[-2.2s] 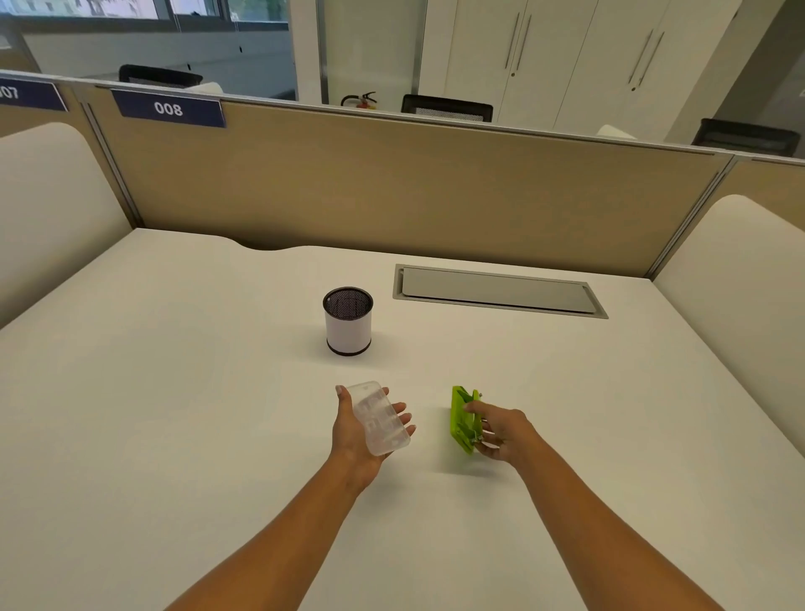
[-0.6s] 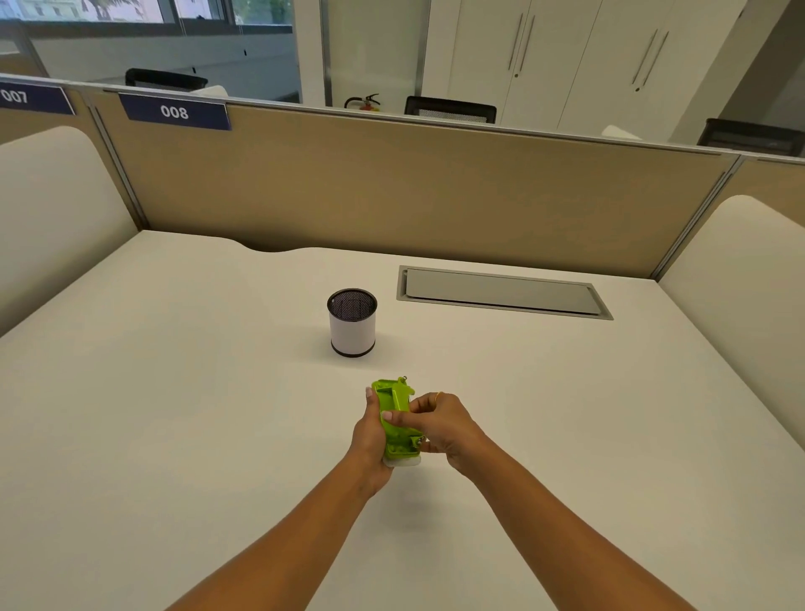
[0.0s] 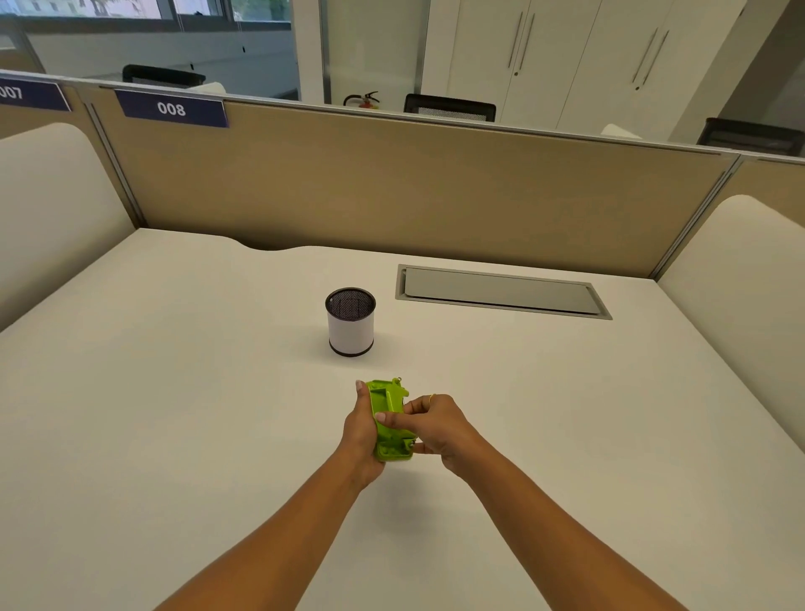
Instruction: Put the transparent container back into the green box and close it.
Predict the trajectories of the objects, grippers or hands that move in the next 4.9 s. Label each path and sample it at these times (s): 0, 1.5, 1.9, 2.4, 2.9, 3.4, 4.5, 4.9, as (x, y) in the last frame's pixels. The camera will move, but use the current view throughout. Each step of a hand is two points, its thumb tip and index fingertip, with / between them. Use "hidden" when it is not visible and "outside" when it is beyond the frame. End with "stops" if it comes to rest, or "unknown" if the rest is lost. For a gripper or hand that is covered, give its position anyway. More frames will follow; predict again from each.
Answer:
green plastic box (hole punch): (391, 420) (400, 432) (402, 435) (404, 427) (404, 424) (407, 424) (412, 424) (414, 418)
left hand: (359, 381)/(402, 393) (390, 383)/(428, 411) (389, 383)/(434, 412) (388, 378)/(427, 397) (389, 383)/(401, 391) (387, 387)/(395, 395) (384, 394)/(390, 398) (384, 390)/(392, 392)
right hand: (374, 414)/(399, 415) (417, 388)/(412, 391) (419, 392)/(417, 398) (424, 385)/(416, 387) (413, 411)/(405, 414) (416, 411)/(409, 413) (417, 407)/(409, 408) (422, 402)/(414, 401)

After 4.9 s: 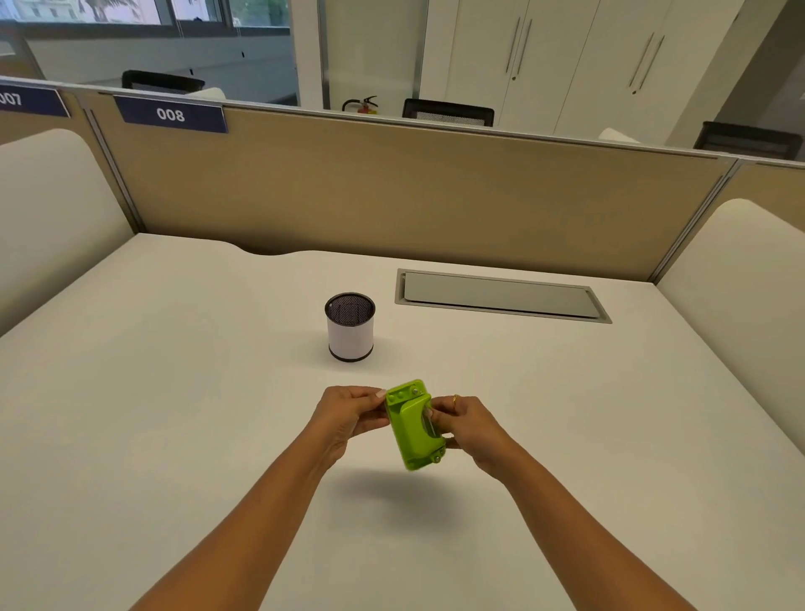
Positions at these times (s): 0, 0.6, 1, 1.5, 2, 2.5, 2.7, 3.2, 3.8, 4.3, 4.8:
green plastic box (hole punch): (414, 425) (411, 395) (418, 387) (416, 387) (415, 394) (416, 388) (416, 390) (421, 393) (422, 386) (404, 376) (403, 383)
left hand: (384, 396)/(392, 398) (381, 359)/(384, 354) (396, 360)/(400, 351) (404, 365)/(403, 361) (396, 364)/(402, 363) (402, 357)/(400, 357) (401, 360)/(400, 363) (401, 387)/(405, 373) (405, 419)/(404, 411) (394, 411)/(395, 406) (396, 418)/(395, 411)
right hand: (422, 408)/(414, 407) (430, 384)/(421, 372) (438, 379)/(431, 362) (434, 378)/(423, 363) (431, 383)/(413, 378) (434, 379)/(422, 365) (432, 380)/(420, 366) (434, 386)/(420, 380) (434, 380)/(422, 376) (423, 406)/(409, 387) (420, 413)/(411, 397)

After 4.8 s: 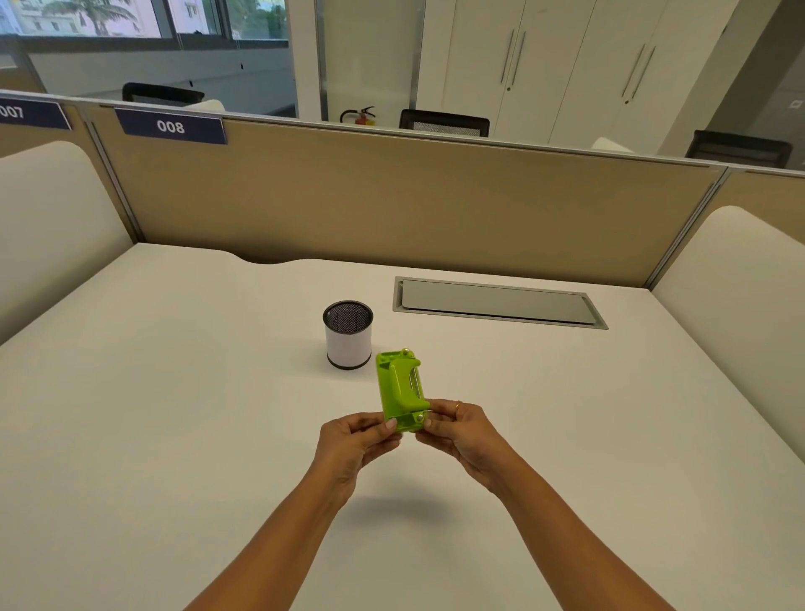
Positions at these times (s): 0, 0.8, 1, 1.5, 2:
green plastic box (hole punch): (401, 391) (406, 407) (416, 414) (441, 426) (448, 430)
left hand: (394, 426)/(393, 419) (404, 439)/(399, 433) (409, 442)/(406, 436) (372, 445)/(359, 415) (372, 455)/(355, 423)
right hand: (418, 421)/(409, 404) (395, 400)/(420, 406) (400, 401)/(425, 411) (423, 417)/(451, 422) (432, 415)/(460, 427)

